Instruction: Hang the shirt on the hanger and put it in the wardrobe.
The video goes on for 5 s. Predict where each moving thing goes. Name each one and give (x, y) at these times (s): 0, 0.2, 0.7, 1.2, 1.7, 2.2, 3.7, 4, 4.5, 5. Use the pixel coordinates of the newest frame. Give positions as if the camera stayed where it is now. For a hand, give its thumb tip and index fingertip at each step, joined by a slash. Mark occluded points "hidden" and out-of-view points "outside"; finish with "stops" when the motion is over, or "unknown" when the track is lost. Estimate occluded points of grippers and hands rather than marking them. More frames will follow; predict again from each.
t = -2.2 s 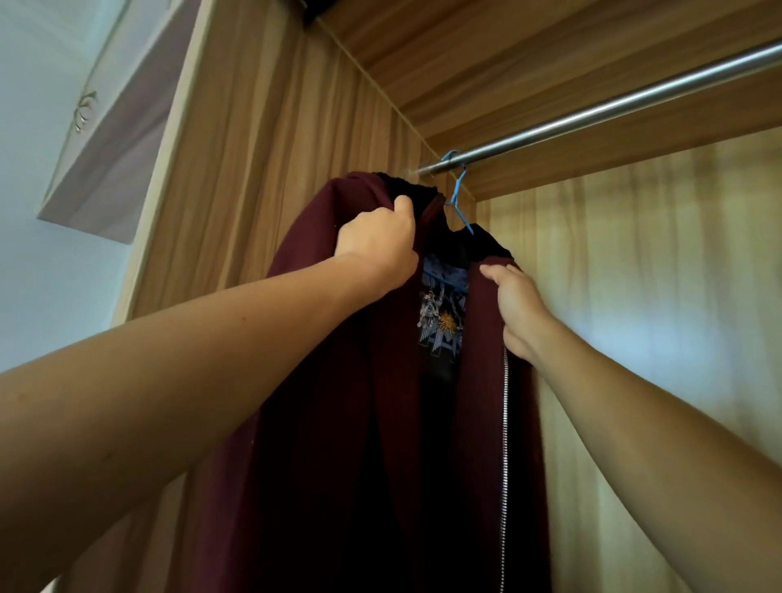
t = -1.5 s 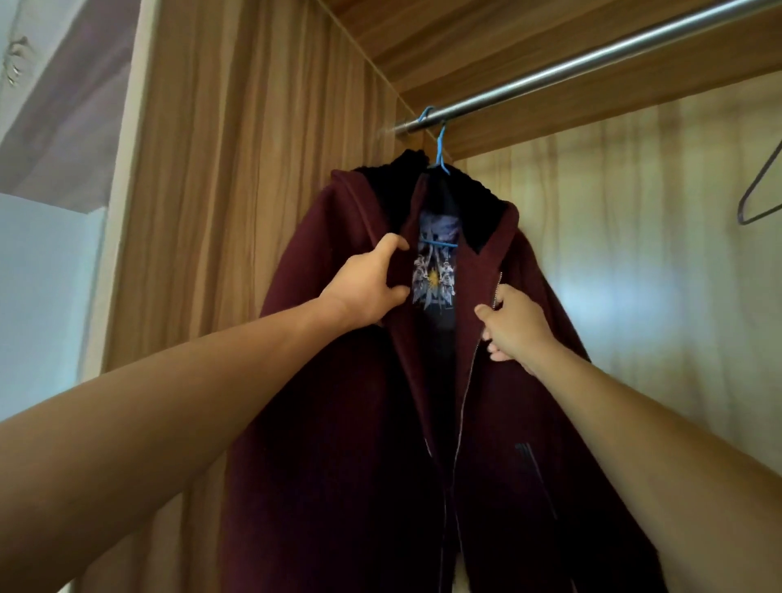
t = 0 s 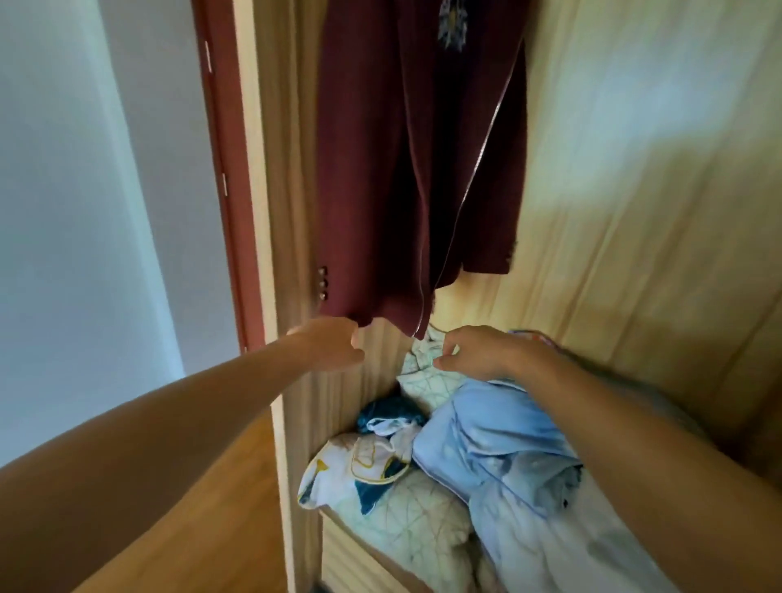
left hand: (361, 352)/(351, 341) (246, 398)/(239, 386) outside unknown
right hand: (433, 360)/(451, 362) (323, 390)/(346, 389) outside unknown

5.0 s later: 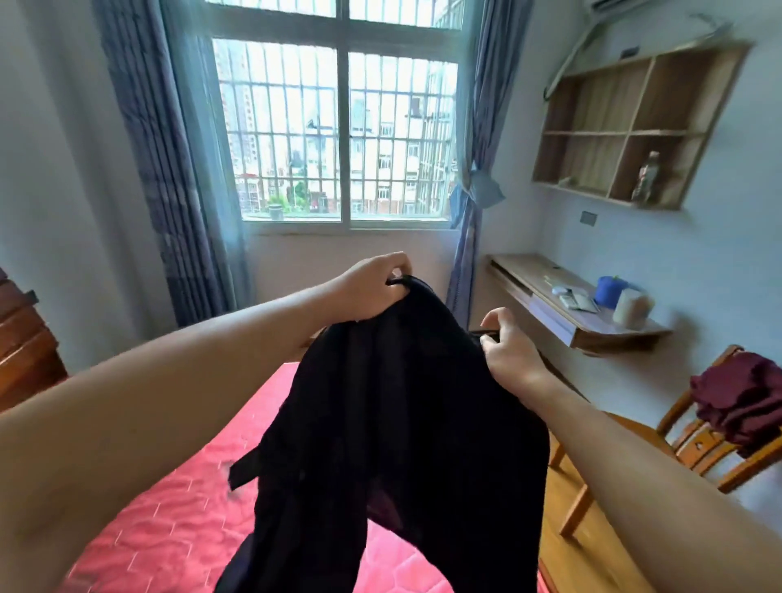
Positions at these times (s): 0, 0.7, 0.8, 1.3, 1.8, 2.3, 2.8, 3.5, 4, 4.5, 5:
dark navy shirt: (403, 440) (293, 436) (300, 436) (358, 414) (375, 425) (381, 424) (423, 406) (721, 542) outside hidden hidden
left hand: (405, 286)/(407, 281) (306, 315)/(303, 256) (293, 326)/(299, 258) (263, 307)/(272, 294) (295, 318)/(309, 273) (286, 244)/(292, 248) (360, 254)/(363, 241) (688, 290)/(616, 265) outside unknown
right hand: (484, 334)/(484, 328) (343, 292)/(340, 278) (349, 281)/(340, 262) (383, 275)/(373, 247) (455, 293)/(440, 254) (509, 288)/(514, 257) (637, 267)/(629, 259) outside unknown

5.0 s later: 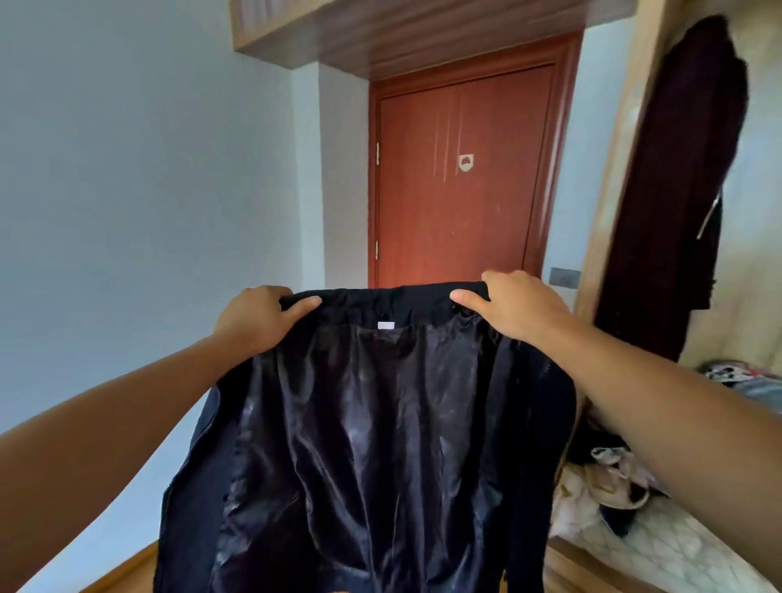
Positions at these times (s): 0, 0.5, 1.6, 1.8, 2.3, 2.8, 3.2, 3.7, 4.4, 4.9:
dark navy shirt: (373, 452) (626, 470) outside outside outside outside outside outside stops
left hand: (319, 296)/(291, 322) (553, 296)/(520, 321) outside outside outside (769, 231)/(744, 250) (734, 343)/(708, 359) (781, 320)/(761, 319) outside outside
right hand: (453, 294)/(497, 301) (717, 303)/(774, 321) outside outside outside outside outside outside outside outside

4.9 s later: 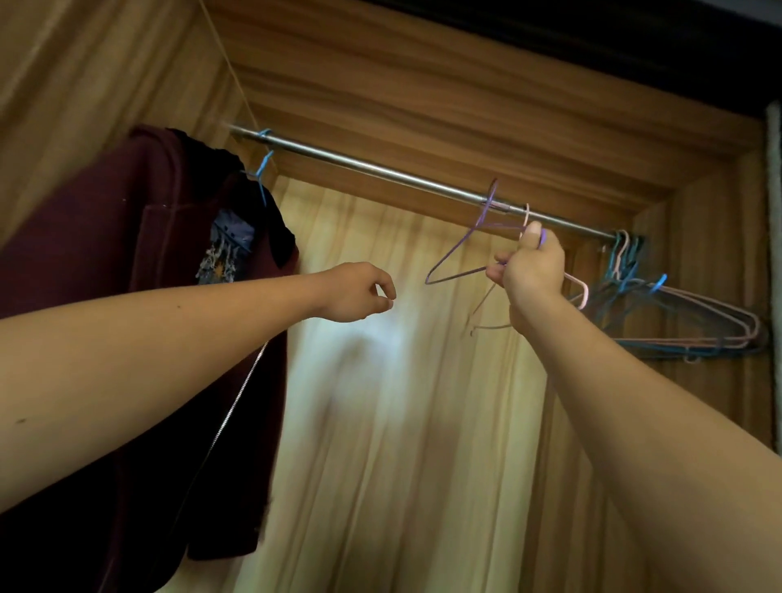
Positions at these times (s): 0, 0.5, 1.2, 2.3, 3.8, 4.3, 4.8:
purple wire hanger: (479, 242) (430, 273) (321, 385) outside (293, 554) (338, 558) (371, 555)
left hand: (390, 299)/(393, 302) (372, 296)/(347, 281) (321, 339)/(318, 332) (288, 562)/(287, 571) (298, 568)/(294, 565) outside (214, 538)/(226, 543)
right hand: (538, 225)/(516, 233) (530, 222)/(501, 237) (471, 322)/(440, 351) outside outside/(314, 575) (368, 590)/(355, 561) (401, 580)/(399, 553)

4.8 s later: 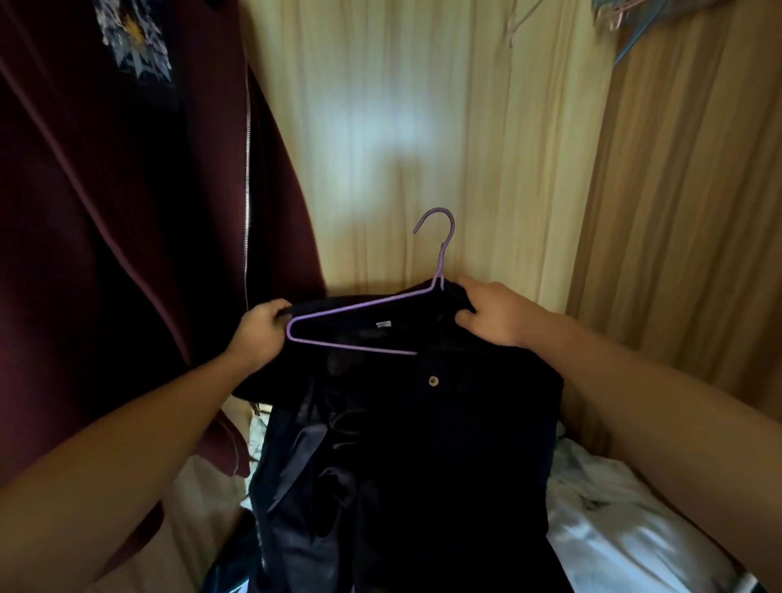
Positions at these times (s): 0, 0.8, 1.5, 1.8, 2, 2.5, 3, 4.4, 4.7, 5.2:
dark navy shirt: (409, 452) (413, 338) (362, 245) (363, 207) (379, 201) (429, 164) (454, 132) (436, 165) (444, 178) (454, 188)
purple wire hanger: (428, 308) (434, 134) outside outside outside outside outside outside stops
left hand: (285, 320)/(297, 321) (390, 165)/(398, 139) outside outside outside outside outside (380, 18)/outside (366, 51)/(356, 16) (325, 198)/(324, 192)
right hand: (457, 313)/(451, 296) (449, 166)/(467, 164) outside outside outside outside outside outside outside (378, 257)/(392, 245)

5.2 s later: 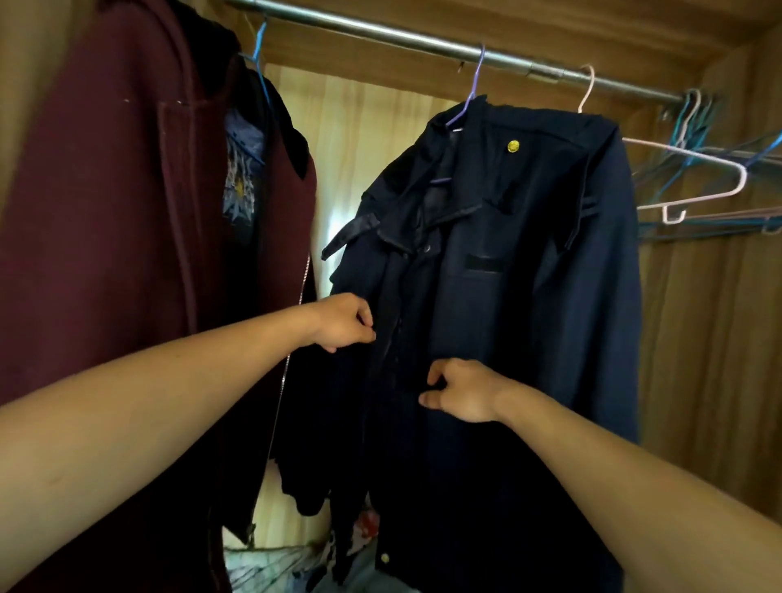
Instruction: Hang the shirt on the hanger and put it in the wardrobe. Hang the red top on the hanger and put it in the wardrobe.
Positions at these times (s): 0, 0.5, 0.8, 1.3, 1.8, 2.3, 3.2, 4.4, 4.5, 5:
left hand: (374, 335)/(370, 328) (274, 488)/(264, 470) outside unknown
right hand: (419, 398)/(427, 384) (360, 486)/(365, 459) outside unknown

